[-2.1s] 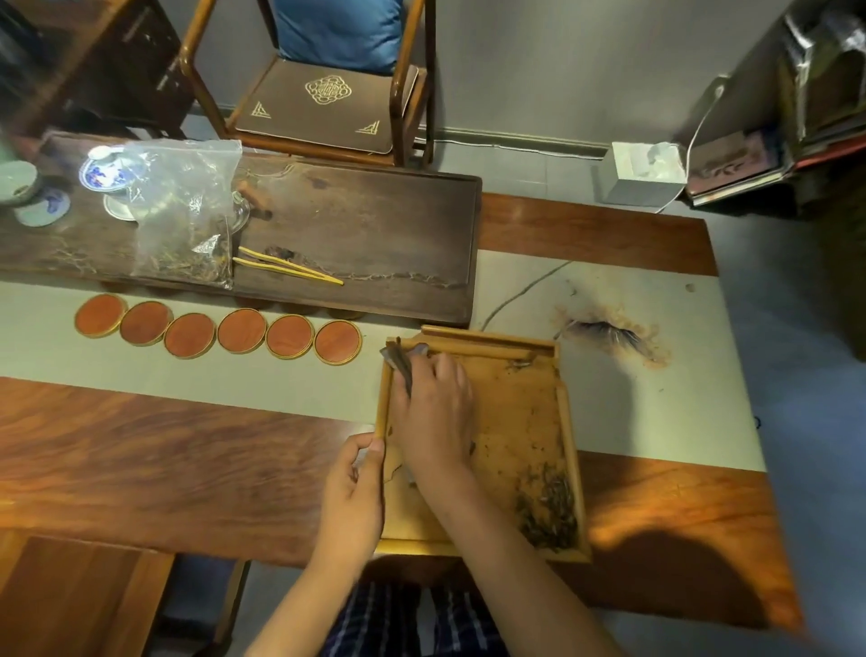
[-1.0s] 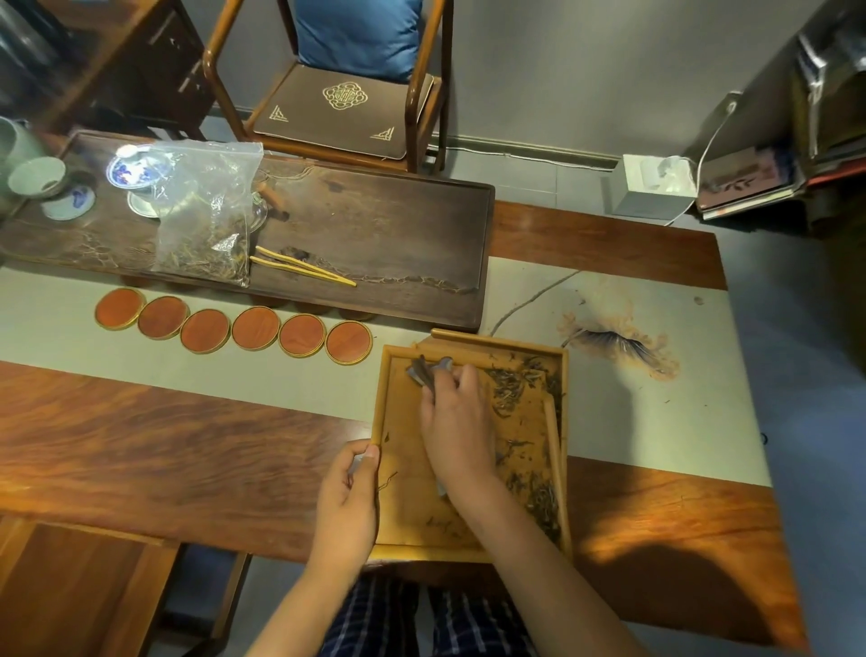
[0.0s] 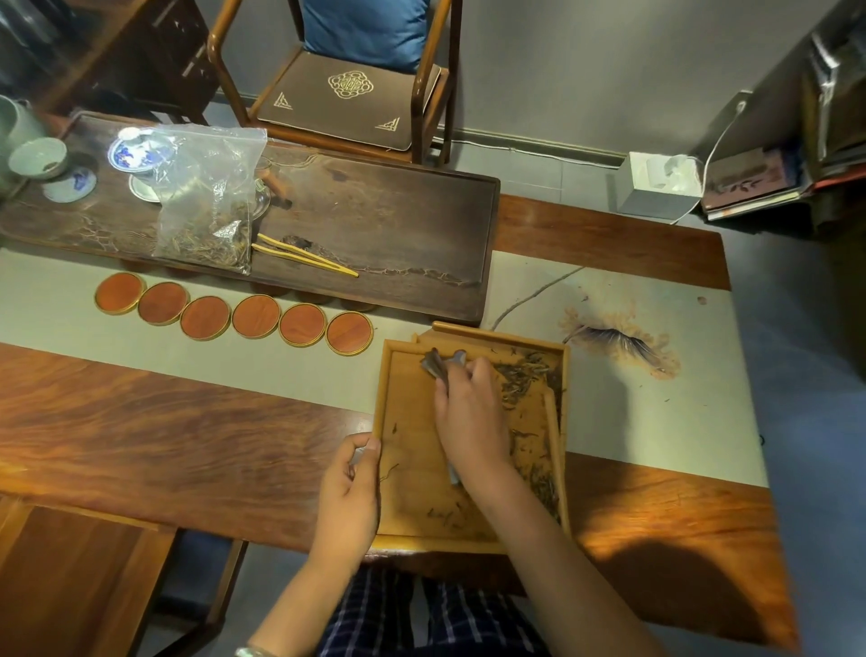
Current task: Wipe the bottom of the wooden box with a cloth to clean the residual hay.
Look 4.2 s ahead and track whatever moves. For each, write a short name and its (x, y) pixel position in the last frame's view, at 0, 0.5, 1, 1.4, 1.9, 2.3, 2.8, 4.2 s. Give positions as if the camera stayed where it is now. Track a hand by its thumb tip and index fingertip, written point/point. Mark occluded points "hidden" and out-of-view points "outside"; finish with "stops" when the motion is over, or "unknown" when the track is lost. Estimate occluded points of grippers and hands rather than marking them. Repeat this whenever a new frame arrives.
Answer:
square wooden tray: (465, 447) (457, 436) (449, 429) (441, 423) (436, 427) (426, 436) (441, 427) (412, 429)
gray-purple folded cloth: (444, 363) (387, 388) (388, 449) (399, 462) (369, 472) (420, 510) (362, 496) (493, 470)
left hand: (374, 441)/(393, 441) (361, 431)/(382, 430) (351, 428)/(368, 428) (342, 427)/(356, 425) (335, 431)/(350, 430) (327, 438)/(343, 434) (333, 427)/(350, 430) (310, 427)/(323, 426)
right hand: (439, 376)/(442, 363) (389, 400)/(386, 379) (400, 473)/(390, 451) (415, 494)/(403, 468) (388, 509)/(374, 485) (437, 527)/(417, 511) (376, 508)/(362, 495) (503, 486)/(490, 470)

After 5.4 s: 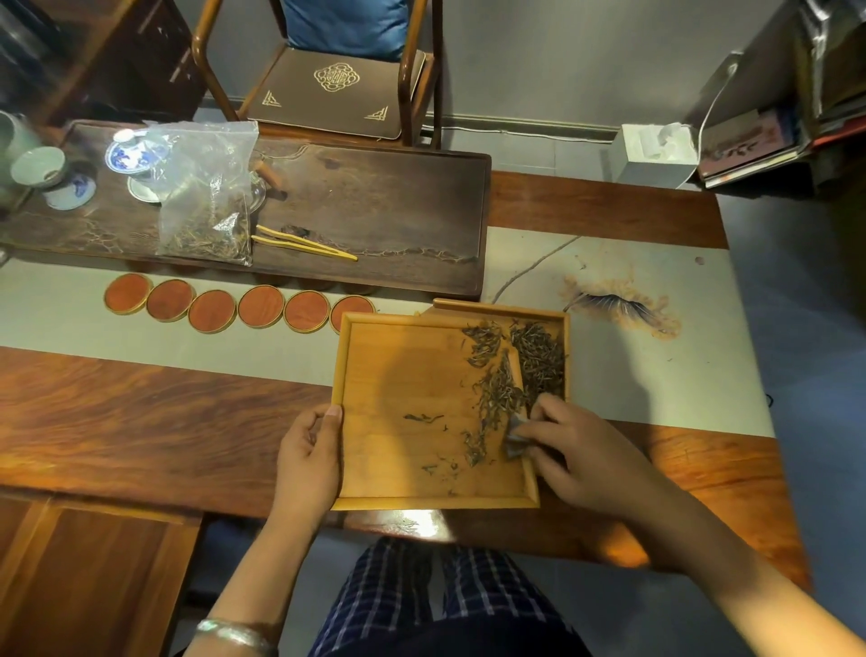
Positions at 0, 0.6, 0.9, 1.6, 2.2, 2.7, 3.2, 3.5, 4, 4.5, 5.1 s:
square wooden tray: (430, 410) (434, 426) (438, 428) (435, 427) (441, 429) (434, 433) (432, 429) (438, 430) (443, 439) (426, 427) (423, 423)
gray-purple folded cloth: (516, 436) (511, 423) (475, 449) (482, 413) (415, 446) (480, 394) (436, 425) (451, 373) (461, 361) (526, 405) (505, 439)
left hand: (333, 406)/(347, 408) (340, 410)/(358, 417) (344, 408)/(363, 418) (340, 408)/(361, 416) (343, 410)/(362, 419) (338, 415)/(360, 424) (336, 411)/(353, 417) (339, 413)/(357, 415) (344, 421)/(363, 426) (331, 413)/(350, 420) (330, 401)/(345, 408)
right hand: (529, 452)/(510, 436) (530, 441)/(520, 427) (490, 468)/(470, 452) (490, 428)/(483, 410) (428, 467)/(420, 450) (486, 404)/(482, 388) (443, 446)/(437, 423) (452, 390)/(451, 372) (462, 365)/(462, 357) (515, 409)/(500, 385) (512, 444)/(504, 437)

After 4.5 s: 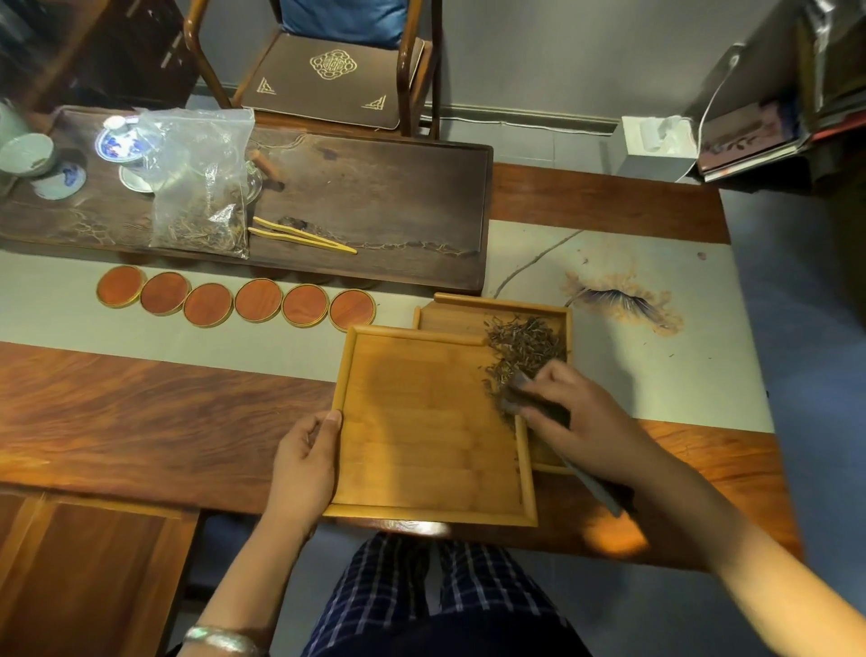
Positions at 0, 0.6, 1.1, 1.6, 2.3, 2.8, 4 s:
gray-purple folded cloth: (530, 402) (508, 436) (509, 484) (501, 412) (502, 465) (508, 396) (514, 404)
left hand: (333, 409)/(352, 417) (332, 398)/(347, 405) (328, 394)/(344, 409) (337, 395)/(351, 409) (330, 391)/(343, 407) (335, 400)/(350, 413) (330, 377)/(344, 394)
right hand: (519, 406)/(504, 382) (516, 441)/(508, 433) (525, 491)/(507, 494) (510, 421)/(500, 408) (510, 473)/(500, 469) (511, 396)/(504, 388) (513, 406)/(497, 390)

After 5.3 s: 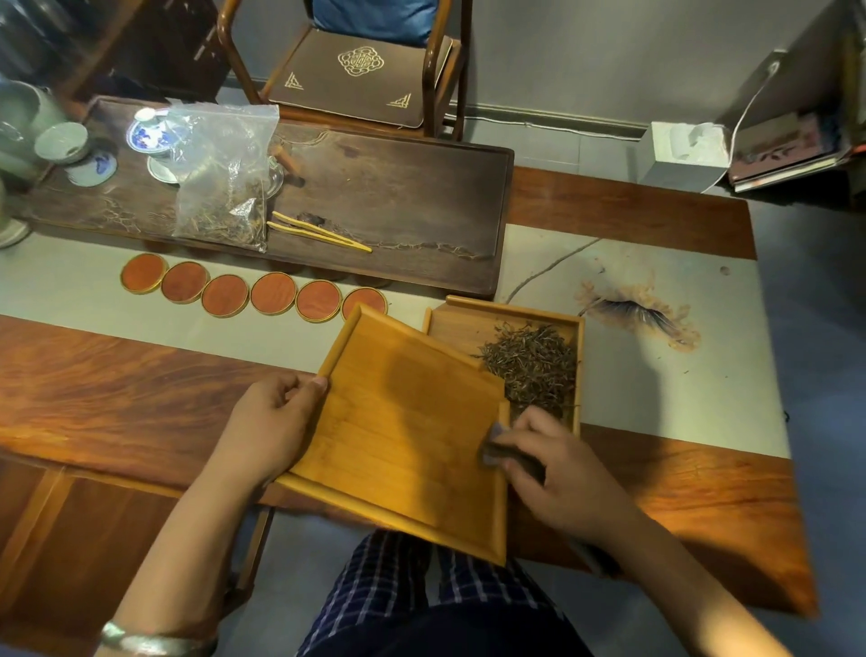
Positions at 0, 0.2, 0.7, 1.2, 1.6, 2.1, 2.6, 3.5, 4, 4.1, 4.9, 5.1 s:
square wooden tray: (409, 429) (412, 436) (414, 433) (410, 443) (388, 432) (396, 433) (351, 450) (344, 415) (358, 380) (359, 377) (355, 441) (354, 432)
gray-purple folded cloth: (501, 448) (500, 439) (516, 407) (509, 406) (542, 429) (524, 342) (406, 253) (430, 258) stops
left hand: (323, 370)/(334, 399) (332, 375)/(340, 407) (326, 372)/(333, 406) (330, 376)/(343, 399) (295, 374)/(305, 405) (285, 384)/(310, 398) (233, 408)/(256, 419) (230, 353)/(253, 351) (222, 342)/(246, 347) (210, 341)/(234, 343) (203, 410)/(203, 420) (209, 405)/(212, 406)
right hand: (499, 458)/(483, 442) (499, 444)/(488, 432) (512, 414)/(501, 398) (505, 404)/(501, 392) (512, 386)/(519, 370) (501, 321)/(500, 312) (397, 251)/(397, 250) (456, 249)/(457, 247) (416, 323)/(406, 337) (400, 336)/(391, 339) (348, 430)/(354, 429) (353, 420)/(356, 419)

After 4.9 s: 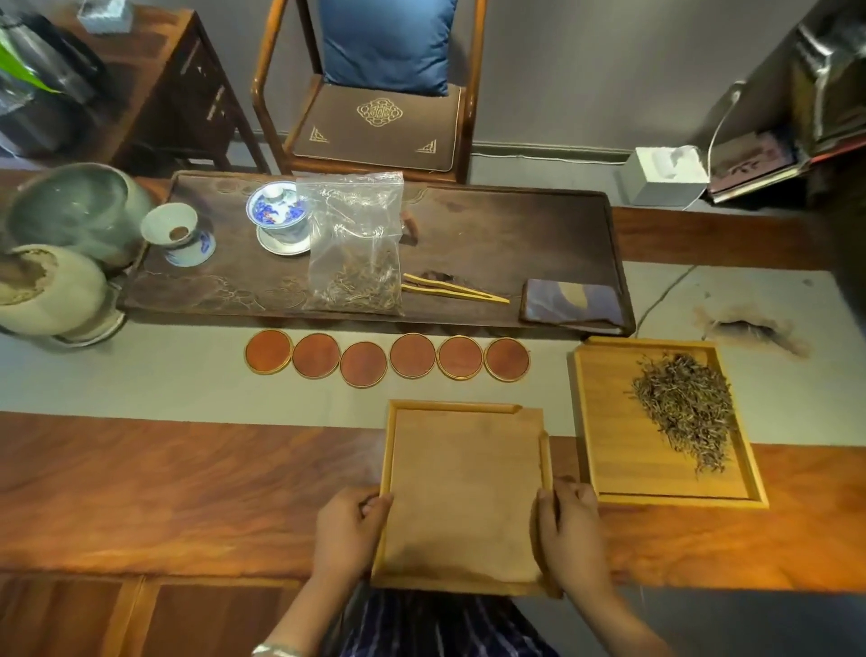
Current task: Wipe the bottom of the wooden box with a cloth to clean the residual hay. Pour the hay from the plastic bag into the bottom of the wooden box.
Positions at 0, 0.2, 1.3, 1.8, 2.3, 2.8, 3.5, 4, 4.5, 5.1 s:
square wooden tray: (465, 494) (463, 483) (477, 464) stops
clear plastic bag of hay: (353, 245) (353, 245) (355, 250) (362, 257) (370, 289) (438, 430) (425, 444) (425, 440) (441, 467) (445, 470)
left hand: (388, 494)/(390, 505) (390, 488)/(393, 488) (301, 234)/(282, 232) (315, 235)/(323, 236) (310, 291)/(309, 285) (382, 448)/(382, 450) (382, 460)/(381, 457) (357, 432)/(336, 414) (440, 396)/(452, 432) (432, 411)/(443, 446)
right hand: (545, 491)/(543, 488) (545, 480)/(540, 478) (405, 231)/(411, 232) (394, 227)/(400, 244) (411, 286)/(417, 299) (496, 444)/(500, 452) (420, 364)/(430, 369) (448, 378)/(444, 386) (438, 423)/(447, 424) (451, 414)/(438, 437)

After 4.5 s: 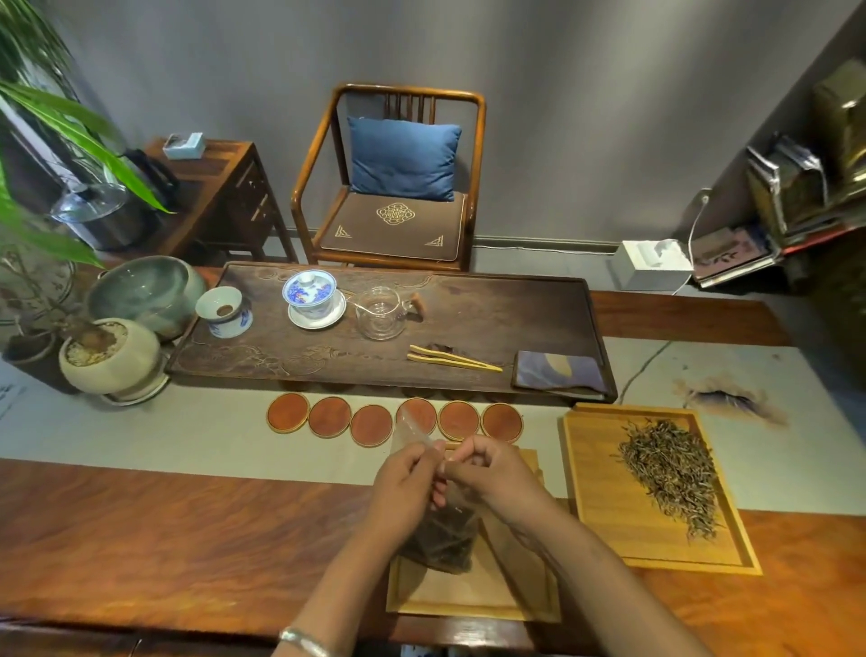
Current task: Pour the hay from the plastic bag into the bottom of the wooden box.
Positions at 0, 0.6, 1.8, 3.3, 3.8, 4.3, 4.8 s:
clear plastic bag of hay: (438, 512) (442, 514) (446, 485) (471, 583) (473, 570) (473, 558) (478, 541)
left hand: (437, 441)/(447, 474) (430, 455)/(437, 483) (407, 453)/(413, 485) (448, 611)/(444, 615) (442, 585)/(448, 606) (446, 569)/(450, 591) (428, 512)/(445, 533)
right hand: (434, 464)/(442, 466) (445, 455)/(434, 475) (435, 556)/(466, 474) (493, 591)/(496, 590) (506, 572)/(493, 584) (511, 570)/(507, 564) (532, 531)/(519, 526)

